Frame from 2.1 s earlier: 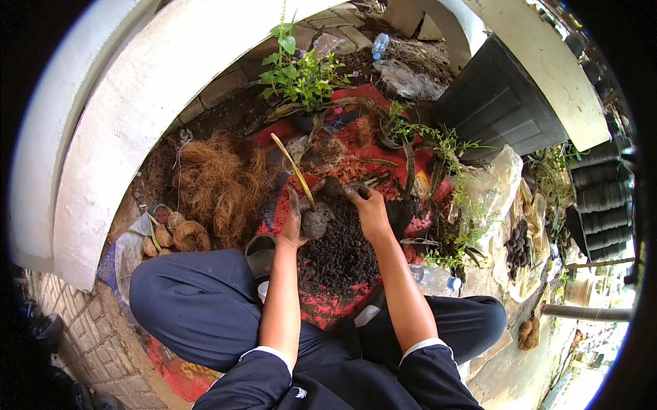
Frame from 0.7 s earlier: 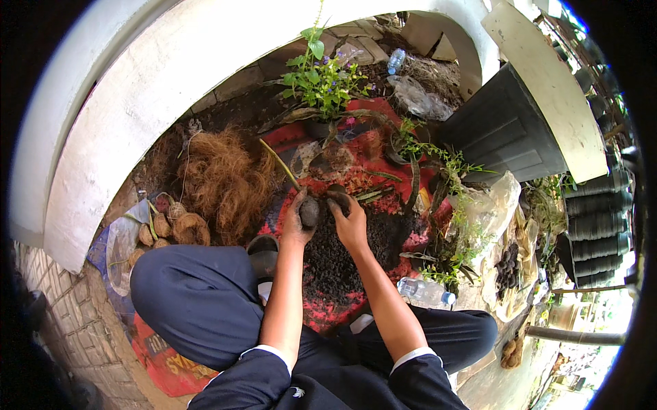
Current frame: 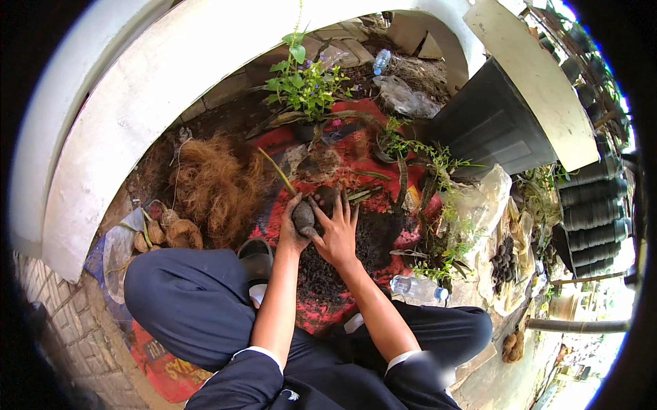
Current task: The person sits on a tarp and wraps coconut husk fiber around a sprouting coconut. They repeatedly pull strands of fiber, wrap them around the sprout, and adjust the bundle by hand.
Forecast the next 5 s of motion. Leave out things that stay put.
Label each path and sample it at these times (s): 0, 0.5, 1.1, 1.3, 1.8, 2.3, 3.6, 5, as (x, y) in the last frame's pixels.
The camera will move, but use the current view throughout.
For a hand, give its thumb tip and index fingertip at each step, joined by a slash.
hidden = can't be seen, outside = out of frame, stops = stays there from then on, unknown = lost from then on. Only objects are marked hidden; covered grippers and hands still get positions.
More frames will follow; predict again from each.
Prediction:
soil ball with green sprout: (303, 215) (306, 214) (316, 211) (301, 220) (298, 214) (305, 217) (310, 213) (249, 204)
left hand: (296, 195)/(310, 192) (288, 192)/(313, 196) (295, 194)/(313, 195) (284, 197)/(306, 201) (280, 193)/(298, 193) (290, 195)/(307, 197) (286, 202)/(310, 187) (218, 200)/(225, 199)
right hand: (303, 229)/(316, 204) (348, 204)/(354, 190) (348, 204)/(352, 204) (345, 209)/(350, 203) (324, 193)/(324, 187) (325, 199)/(325, 191) (307, 211)/(306, 186) (253, 170)/(261, 159)

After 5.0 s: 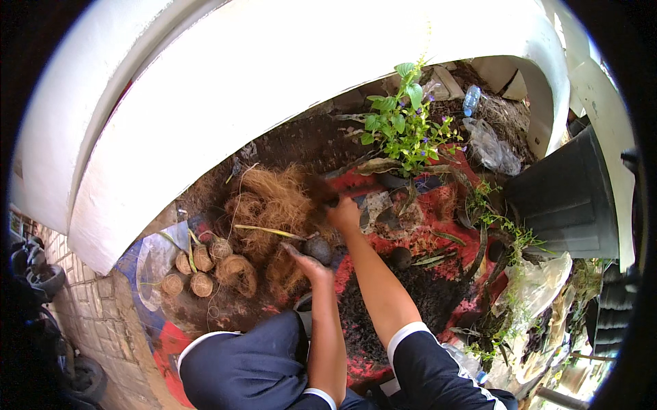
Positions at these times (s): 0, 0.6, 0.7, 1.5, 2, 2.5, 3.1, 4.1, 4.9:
soil ball with green sprout: (316, 250) (322, 244) (319, 244) (320, 242) (315, 234) (321, 220) (300, 219) (253, 239) (283, 243)
clump of brown coconut fiber: (320, 195) (354, 213) (367, 212) (339, 243) (347, 241) (330, 243) (302, 238) (287, 222) (281, 240)
left hand: (282, 243)/(288, 236) (285, 237)/(296, 224) (280, 237)/(299, 222) (283, 240)/(292, 227) (277, 229)/(297, 212) (309, 218)/(300, 207) (273, 229)/(295, 210) (223, 241)/(240, 215) (276, 233)/(297, 209)
right hand: (324, 207)/(334, 194) (387, 206)/(379, 201) (399, 209)/(385, 204) (360, 226)/(340, 222) (375, 234)/(346, 226) (346, 219)/(322, 222) (325, 210)/(329, 203) (392, 209)/(387, 199) (304, 264)/(310, 215)

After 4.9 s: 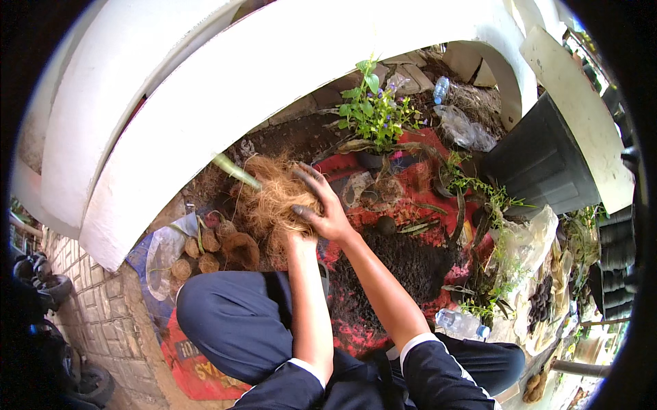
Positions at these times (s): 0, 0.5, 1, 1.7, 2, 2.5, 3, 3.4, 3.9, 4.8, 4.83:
soil ball with green sprout: (279, 200) (321, 183) (307, 122) (259, 222) (261, 229) (283, 221) (292, 218) (281, 222) (290, 227) stops
clump of brown coconut fiber: (277, 198) (321, 171) (312, 113) (293, 196) (277, 211) (281, 207) (293, 207) (280, 214) (292, 212) stops
left hand: (273, 195)/(290, 178) (314, 169)/(314, 163) (291, 93)/(303, 97) (248, 221)/(262, 206) (246, 229)/(259, 210) (268, 215)/(281, 203) (274, 206)/(281, 195) (251, 215)/(282, 196) (273, 212)/(289, 202) (266, 220)/(286, 204) (266, 220)/(285, 204)
right hand: (296, 211)/(298, 172) (332, 170)/(332, 157) (338, 112)/(342, 97) (342, 178)/(347, 180) (326, 207)/(340, 195) (280, 244)/(279, 208) (297, 209)/(304, 194) (294, 230)/(291, 207) (298, 227)/(302, 198) (319, 195)/(311, 187) (312, 205)/(307, 191)

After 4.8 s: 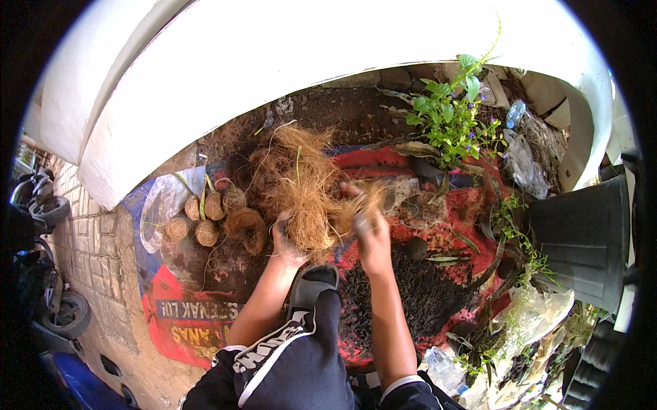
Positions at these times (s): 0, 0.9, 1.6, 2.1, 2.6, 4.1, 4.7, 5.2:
soil ball with green sprout: (309, 228) (320, 222) (320, 222) (321, 225) (321, 224) (331, 222) (325, 223) (321, 226)
clump of brown coconut fiber: (316, 215) (325, 210) (327, 209) (326, 216) (319, 218) (331, 222) (326, 222) (321, 225)
left hand: (284, 211)/(313, 196) (295, 196)/(324, 190) (299, 200)/(321, 190) (309, 206)/(326, 202) (328, 215)/(327, 198) (317, 202)/(325, 195) (306, 206)/(322, 199) (294, 194)/(323, 186)
right hand: (349, 214)/(346, 191) (327, 214)/(346, 192) (332, 225)/(343, 180) (339, 216)/(340, 193) (306, 236)/(326, 185) (351, 199)/(343, 192) (317, 227)/(323, 200) (312, 237)/(317, 207)

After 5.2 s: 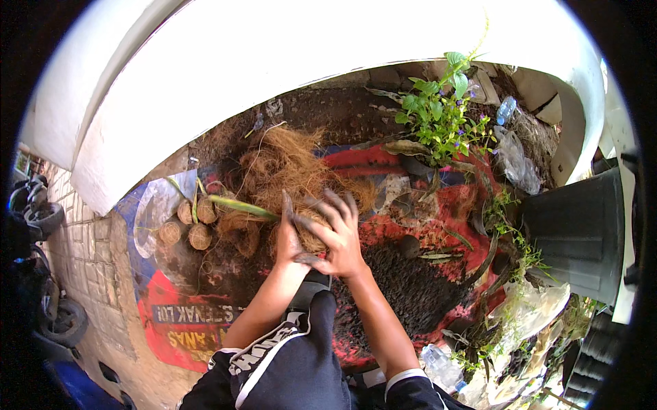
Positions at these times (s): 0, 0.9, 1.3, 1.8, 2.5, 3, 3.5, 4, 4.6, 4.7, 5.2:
clump of brown coconut fiber: (311, 230) (325, 231) (315, 231) (317, 233) (322, 231) (319, 228) (316, 231) (311, 232) (311, 240) (313, 239) (306, 230)
left hand: (284, 199)/(313, 190) (307, 212)/(325, 203) (298, 206)/(316, 199) (301, 210)/(317, 204) (305, 211)/(317, 206) (304, 212)/(315, 204) (299, 207)/(316, 198) (292, 214)/(314, 203) (292, 212)/(313, 206) (295, 210)/(320, 206) (289, 210)/(305, 200)
right hand: (303, 242)/(307, 211) (313, 231)/(322, 217) (308, 243)/(323, 206) (332, 224)/(326, 206) (333, 223)/(329, 202) (333, 219)/(337, 197) (335, 218)/(340, 197) (304, 254)/(308, 211) (310, 232)/(307, 218) (316, 227)/(315, 219) (346, 208)/(317, 192)

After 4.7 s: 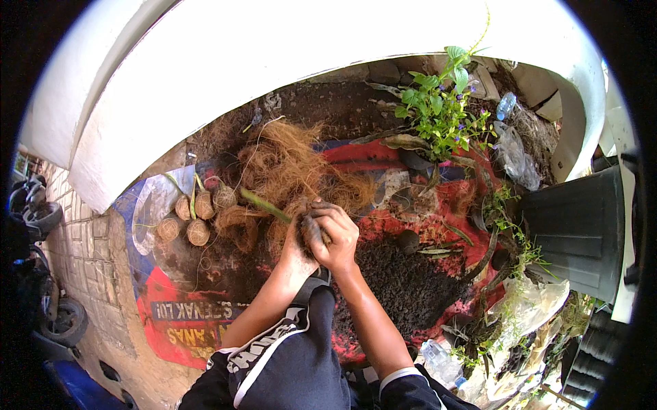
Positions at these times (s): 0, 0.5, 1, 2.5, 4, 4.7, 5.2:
soil ball with green sprout: (312, 232) (304, 225) (304, 227) (311, 238) (309, 230) (297, 228) (310, 238)
clump of brown coconut fiber: (312, 234) (305, 225) (304, 227) (311, 240) (309, 232) (296, 228) (311, 239)
left hand: (293, 205)/(319, 201) (288, 204)/(303, 195) (290, 206)/(304, 198) (286, 204)/(312, 210) (280, 204)/(308, 196) (272, 206)/(299, 196) (296, 209)/(311, 205)
right hand: (315, 222)/(314, 213) (346, 203)/(316, 187) (313, 217)/(314, 200) (338, 209)/(321, 195) (334, 212)/(326, 199) (292, 233)/(295, 205) (362, 202)/(376, 186)

